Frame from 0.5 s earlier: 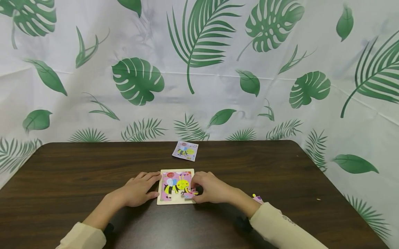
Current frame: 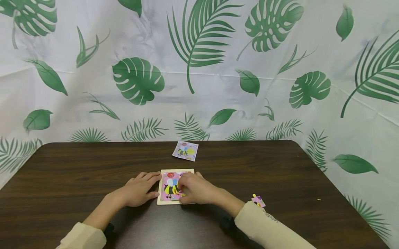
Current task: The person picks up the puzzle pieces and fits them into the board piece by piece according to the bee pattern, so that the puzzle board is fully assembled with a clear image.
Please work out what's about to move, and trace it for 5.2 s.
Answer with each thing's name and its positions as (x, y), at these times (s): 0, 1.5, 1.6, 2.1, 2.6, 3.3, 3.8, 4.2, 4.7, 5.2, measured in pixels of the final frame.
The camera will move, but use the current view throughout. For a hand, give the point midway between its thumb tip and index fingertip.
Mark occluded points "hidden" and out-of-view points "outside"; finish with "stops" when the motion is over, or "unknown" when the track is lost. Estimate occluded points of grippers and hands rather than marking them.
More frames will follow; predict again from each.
right hand: (182, 196) (179, 195) (179, 195) (180, 194) (201, 187) (248, 193) (261, 201) stops

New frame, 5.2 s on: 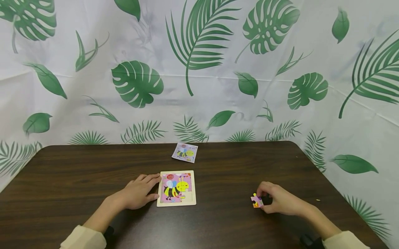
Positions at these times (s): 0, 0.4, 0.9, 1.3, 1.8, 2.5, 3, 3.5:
pink puzzle piece with orange honey pot: (257, 201) (254, 199) (232, 193) (210, 195) (189, 198) (185, 198) stops
right hand: (261, 202) (257, 200) (236, 194) (214, 196) (194, 198) (190, 198) stops

